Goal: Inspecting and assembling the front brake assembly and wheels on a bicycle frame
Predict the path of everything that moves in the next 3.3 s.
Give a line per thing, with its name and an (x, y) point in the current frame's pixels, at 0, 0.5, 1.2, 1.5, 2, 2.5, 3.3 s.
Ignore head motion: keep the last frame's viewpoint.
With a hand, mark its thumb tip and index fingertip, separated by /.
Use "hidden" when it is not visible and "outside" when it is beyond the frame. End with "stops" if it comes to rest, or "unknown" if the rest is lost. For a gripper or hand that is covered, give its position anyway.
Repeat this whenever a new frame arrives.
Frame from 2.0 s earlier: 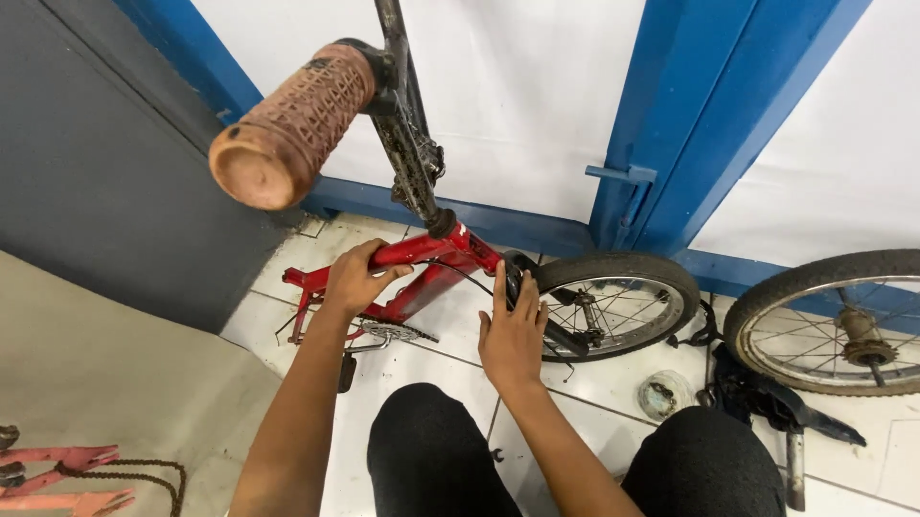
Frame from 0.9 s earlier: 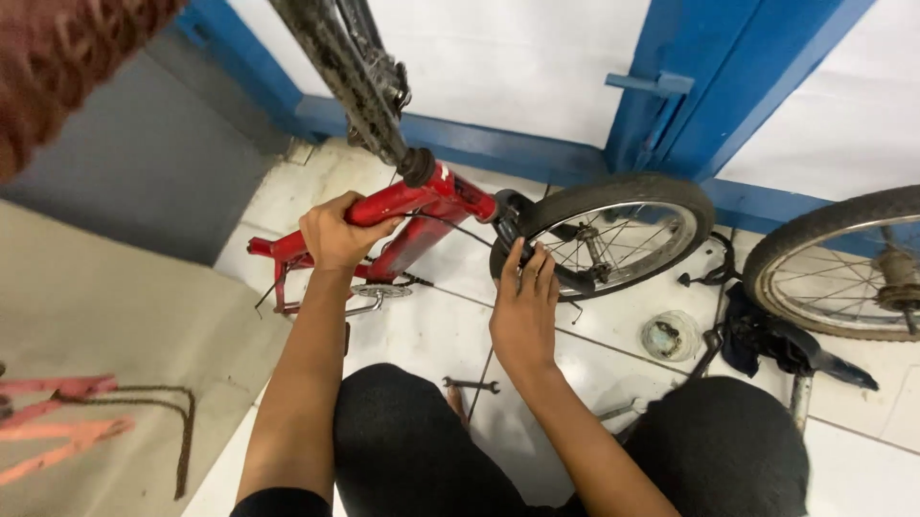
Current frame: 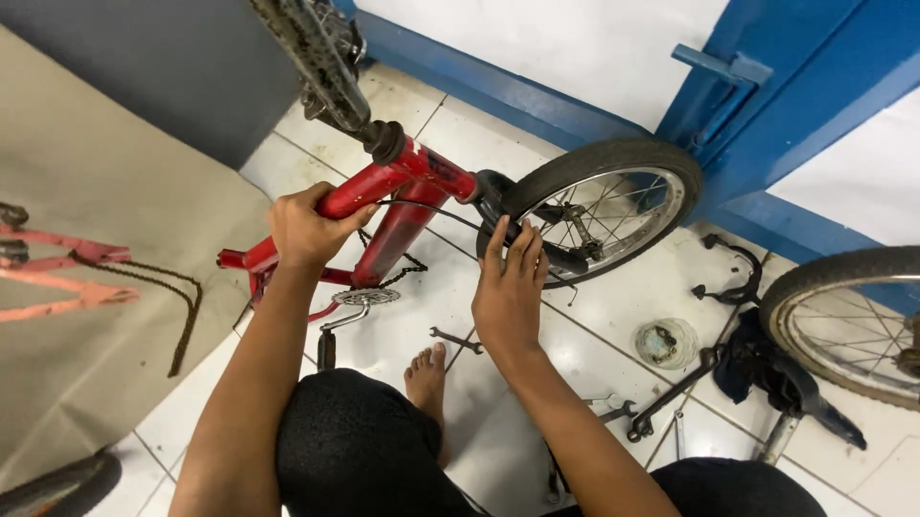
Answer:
red bicycle frame with front wheel: (413, 180) (403, 173) (390, 175) (390, 181) (361, 190) (372, 194) (372, 201)
left hand: (373, 204)/(337, 200) (359, 216)/(327, 214) (350, 235)/(315, 243) (362, 232)/(329, 238) (341, 249)/(306, 262) (357, 258)/(323, 273) (365, 251)/(329, 270)
right hand: (485, 254)/(504, 212) (511, 230)/(492, 197) (462, 196)/(438, 187) (516, 204)/(526, 174) (482, 198)/(487, 181) (492, 192)/(494, 169) (498, 225)/(512, 171)

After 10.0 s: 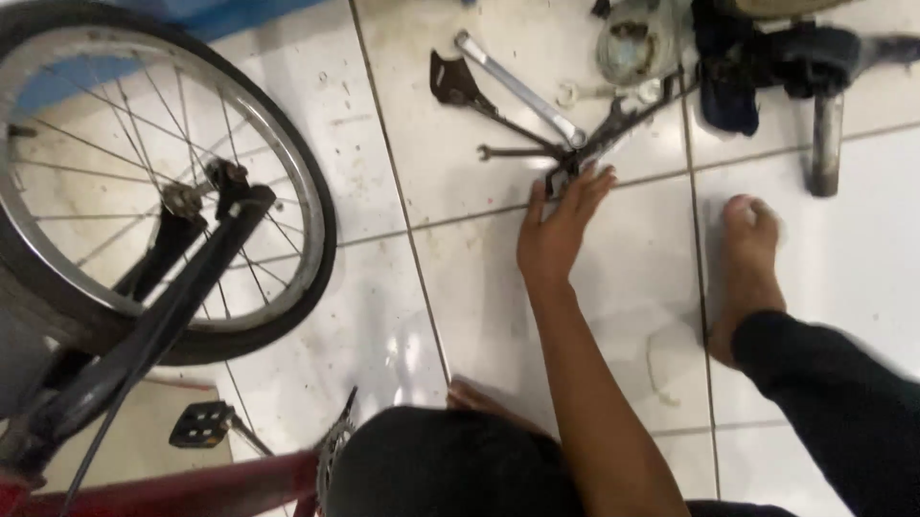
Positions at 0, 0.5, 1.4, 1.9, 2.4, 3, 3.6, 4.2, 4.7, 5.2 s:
right hand: (534, 189)/(589, 163) (317, 276)/(301, 260) outside outside outside outside outside outside outside outside

